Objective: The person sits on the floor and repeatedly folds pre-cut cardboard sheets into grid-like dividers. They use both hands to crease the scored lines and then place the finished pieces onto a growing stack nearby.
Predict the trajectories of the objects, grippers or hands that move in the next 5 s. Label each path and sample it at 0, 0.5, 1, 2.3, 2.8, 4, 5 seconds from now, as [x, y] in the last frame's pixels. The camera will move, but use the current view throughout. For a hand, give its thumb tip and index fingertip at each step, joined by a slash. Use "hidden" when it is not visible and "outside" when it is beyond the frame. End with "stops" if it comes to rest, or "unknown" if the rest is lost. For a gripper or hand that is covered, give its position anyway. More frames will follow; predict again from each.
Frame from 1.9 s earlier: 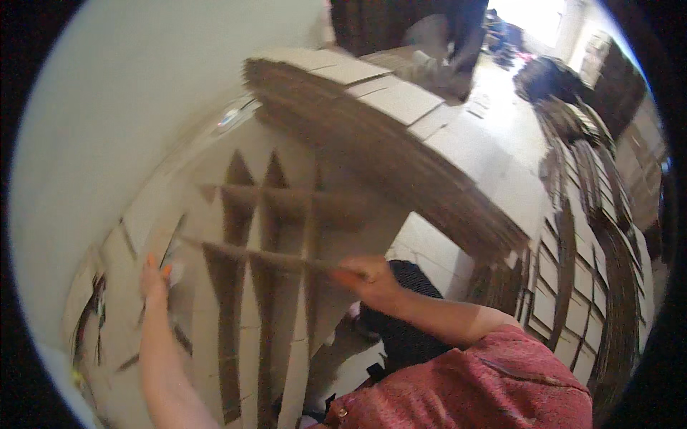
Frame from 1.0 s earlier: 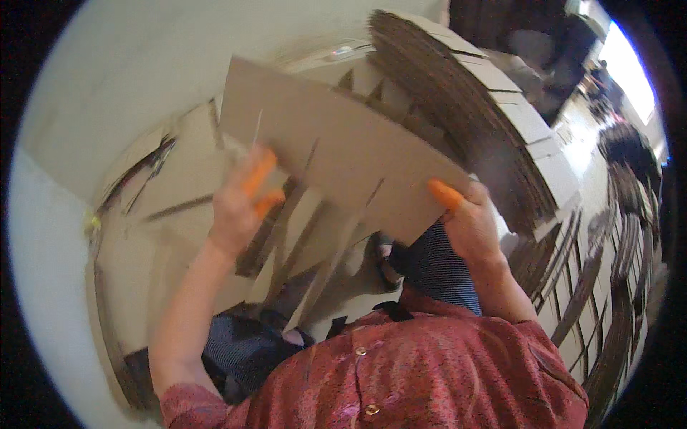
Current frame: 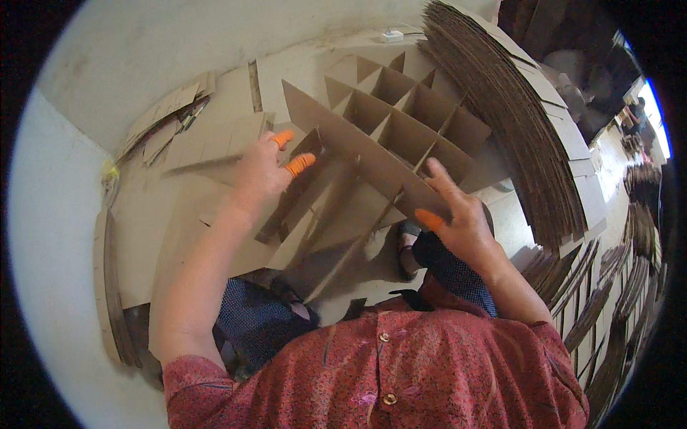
cardboard grid divider: [363, 166] [364, 171] [377, 168] [348, 151] [359, 142] [363, 145] [358, 161]
short slotted cardboard strip: [365, 153] [363, 156] [370, 159] [357, 152] [365, 142] [378, 137] [372, 146]
short slotted cardboard strip: [220, 143] [220, 143] [220, 143] [220, 143] [208, 155] [317, 173] [332, 208]
left hand: [302, 157]/[288, 135] [306, 175]/[295, 167] [331, 190]/[320, 189] [246, 162]/[234, 139] [254, 148]/[248, 147] [252, 137]/[248, 124] [276, 196]/[266, 185]
right hand: [431, 205]/[432, 163] [442, 209]/[418, 167] [444, 217]/[423, 177] [433, 176]/[410, 151] [432, 172]/[415, 146] [449, 222]/[445, 211] [418, 228]/[388, 190]

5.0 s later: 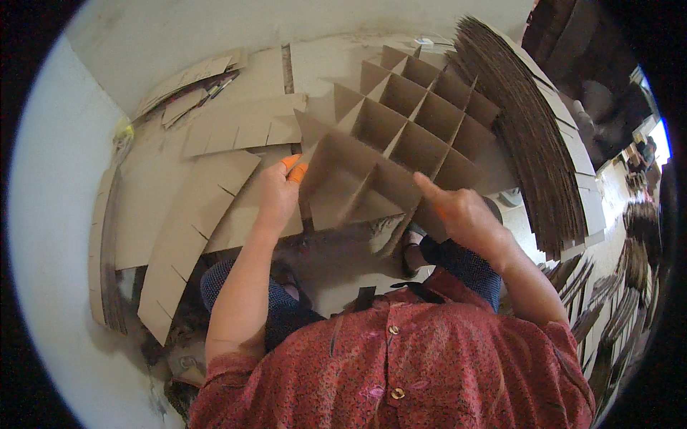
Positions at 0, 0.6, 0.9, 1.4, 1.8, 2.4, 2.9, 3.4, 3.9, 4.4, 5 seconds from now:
cardboard grid divider: [395, 145] [415, 139] [440, 157] [571, 24] [556, 94] [552, 101] [552, 101] [552, 101] hidden hidden hidden
short slotted cardboard strip: [243, 127] [243, 127] [243, 127] [243, 127] [243, 127] [326, 148] [349, 178] [317, 148] [334, 183] [327, 174] [355, 182]
long slotted cardboard strip: hidden hidden hidden [191, 229] [191, 229] [191, 229] [181, 228] [301, 287] [326, 282] [325, 294] [335, 298]
long slotted cardboard strip: hidden hidden hidden hidden hidden hidden hidden [181, 232] [181, 232] [195, 228] [312, 280]
left hand: [307, 168]/[297, 158] [372, 188]/[366, 164] [400, 220]/[397, 189] [381, 224]/[384, 202] [303, 161]/[300, 142] [344, 202]/[357, 185] [213, 212]/[208, 215] [319, 217]/[311, 218] [232, 204]/[206, 186] [228, 200]/[226, 198] [313, 191]/[308, 181]
right hand: [440, 215]/[419, 175] [407, 183]/[431, 163] [455, 172]/[449, 156] [604, 123]/[599, 84] [576, 156]/[578, 141] [400, 192]/[388, 190] [404, 214]/[399, 207] [396, 205]/[391, 197] [396, 208]/[400, 180] [381, 194]/[372, 180] [402, 200]/[389, 180]

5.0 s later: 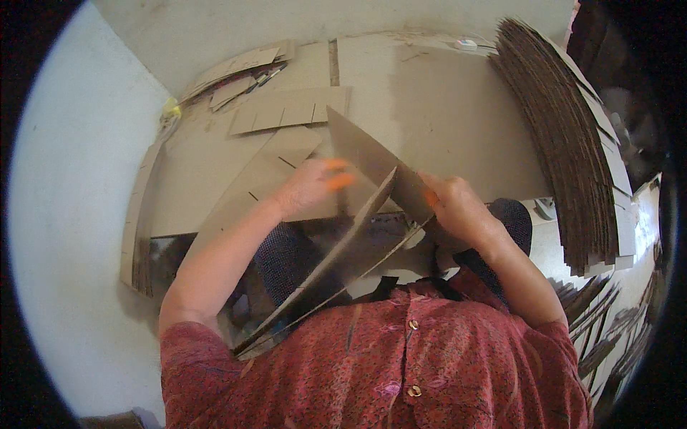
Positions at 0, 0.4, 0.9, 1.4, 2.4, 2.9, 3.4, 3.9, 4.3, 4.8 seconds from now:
short slotted cardboard strip: [384, 172] [378, 168] [366, 159] [441, 139] [510, 127] stops
long slotted cardboard strip: [354, 281] [348, 285] [348, 278] [382, 255] [413, 210] hidden hidden hidden hidden hidden
long slotted cardboard strip: [333, 257] [325, 259] [320, 263] [372, 236] [400, 195] hidden hidden hidden hidden hidden
long slotted cardboard strip: [247, 193] [240, 198] [274, 237] [357, 198] [379, 197] hidden hidden hidden hidden hidden
cardboard grid divider: hidden hidden hidden [393, 196] [422, 174] [417, 172] [430, 164] [445, 163] [448, 162] [445, 167]
short slotted cardboard strip: [288, 110] [288, 110] [288, 110] [288, 110] [420, 104] [495, 97] [479, 122] [468, 128] [461, 142] [460, 148]
left hand: [347, 179]/[343, 170] [259, 184]/[252, 183] [325, 165]/[318, 168] [320, 138]/[310, 119] [410, 147]/[424, 121] [360, 179]/[357, 178] [333, 179]/[334, 172] [405, 169]/[402, 145] [419, 163]/[411, 157] [401, 130]/[388, 121]
right hand: [431, 194]/[420, 174] [427, 195]/[413, 170] [434, 201]/[415, 173] [474, 153]/[462, 134] [464, 112]/[449, 109] [542, 167]/[538, 158] [525, 188]/[522, 178] [512, 187]/[510, 177] [503, 205]/[501, 194] [504, 210]/[510, 180]

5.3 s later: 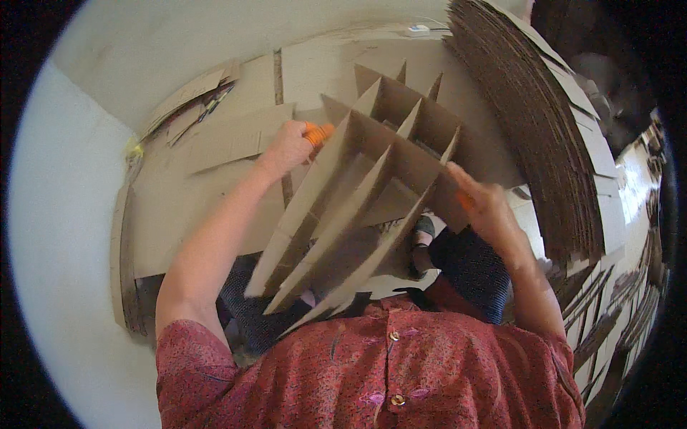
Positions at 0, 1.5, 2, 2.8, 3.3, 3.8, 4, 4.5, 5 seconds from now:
cardboard grid divider: [370, 177] [360, 160] [360, 160] [365, 157] [363, 162] [371, 143] [381, 135] [354, 139] [354, 139]
short slotted cardboard strip: [392, 156] hidden [392, 122] [395, 123] [396, 123] [409, 102] [419, 99] hidden hidden
short slotted cardboard strip: [238, 139] [374, 130] [369, 158] [368, 151] [368, 168] [384, 143] [396, 137] [393, 137] [389, 137]
short slotted cardboard strip: hidden [221, 150] [221, 150] [221, 150] [221, 150] [221, 150] [226, 145] [300, 141] [300, 171]
left hand: [327, 140]/[322, 141] [292, 94]/[282, 79] [287, 121]/[280, 115] [308, 149]/[308, 148] [312, 165]/[306, 163] [277, 151]/[269, 129] [270, 138]/[267, 135] [322, 177]/[341, 155] [283, 117]/[278, 105]
right hand: [467, 197]/[452, 166] [464, 185]/[458, 174] [436, 217]/[434, 197] [451, 206]/[428, 166] [452, 215]/[422, 181] [452, 176]/[433, 146] [456, 176]/[441, 145] [411, 143]/[397, 139] [456, 218]/[453, 208]

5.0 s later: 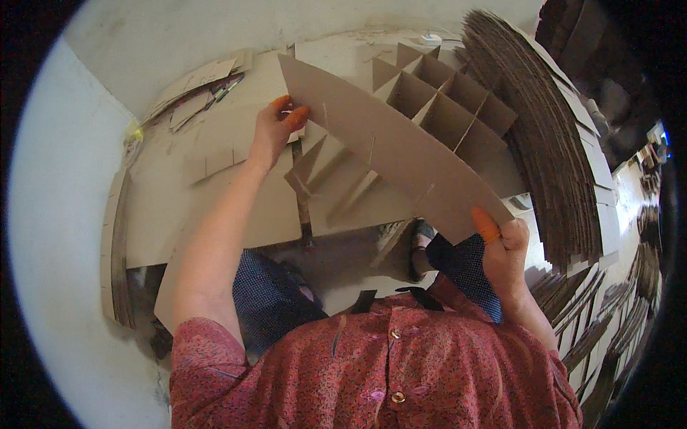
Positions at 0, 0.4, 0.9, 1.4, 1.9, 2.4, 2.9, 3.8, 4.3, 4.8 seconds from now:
cardboard grid divider: [408, 134] [408, 134] [408, 134] [388, 144] [386, 151] [386, 149] [390, 148] [411, 159] [451, 168] [581, 84]
short slotted cardboard strip: [386, 145] [383, 171] [380, 166] [358, 158] [364, 167] [358, 171] [358, 173] [380, 210] hidden hidden
left hand: [305, 108]/[300, 96] [304, 131]/[305, 127] [288, 159]/[276, 142] [317, 176]/[312, 176] [333, 195]/[316, 165] [317, 190]/[305, 167] [310, 169]/[293, 151] [346, 196]/[333, 168] [378, 222]/[378, 200] [372, 222]/[375, 208]
right hand: [477, 215]/[475, 205] [459, 228]/[454, 220] [447, 234]/[444, 219] [435, 198]/[414, 155] [443, 209]/[418, 171] [433, 207]/[412, 167] [436, 203]/[412, 169] [443, 178]/[474, 157] [453, 180]/[445, 147] [585, 140]/[583, 119]

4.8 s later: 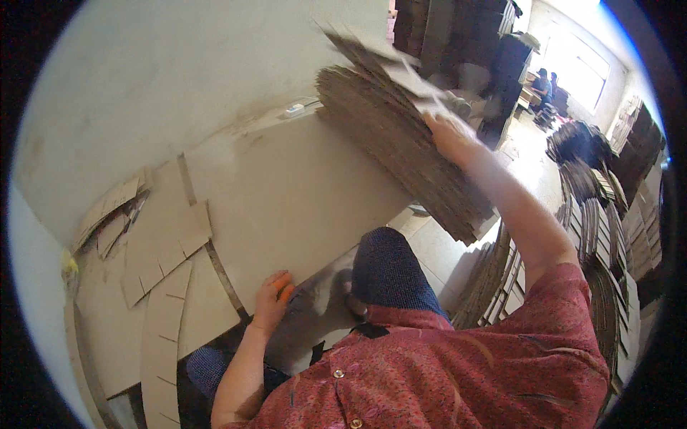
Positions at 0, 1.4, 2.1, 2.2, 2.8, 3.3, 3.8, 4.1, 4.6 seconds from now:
cardboard grid divider: [413, 91] [412, 114] stops
short slotted cardboard strip: [166, 252] [277, 247] [224, 226] [221, 227] [248, 260] [251, 257] [250, 252] [233, 243] [261, 254]
long slotted cardboard strip: [163, 343] [163, 343] [221, 361] [230, 363] [261, 358] [258, 356] [272, 368] [263, 377] [286, 365]
long slotted cardboard strip: hidden hidden [159, 340] [159, 340] [159, 340] [157, 342] [167, 346] [220, 367] [244, 354]
left hand: [291, 287]/[289, 276] [207, 312]/[184, 298] [226, 292]/[225, 288] [238, 296]/[238, 291] [271, 296]/[269, 295] [184, 318]/[168, 313] [173, 304]/[167, 303] [227, 293]/[225, 285] [199, 304]/[182, 294]
right hand: [436, 132]/[428, 117] [323, 262]/[317, 259] [305, 269]/[296, 264] [306, 269]/[299, 264] [314, 270]/[313, 267] [279, 265]/[274, 242] [301, 262]/[281, 250] [307, 261]/[280, 247] [311, 260]/[284, 243]

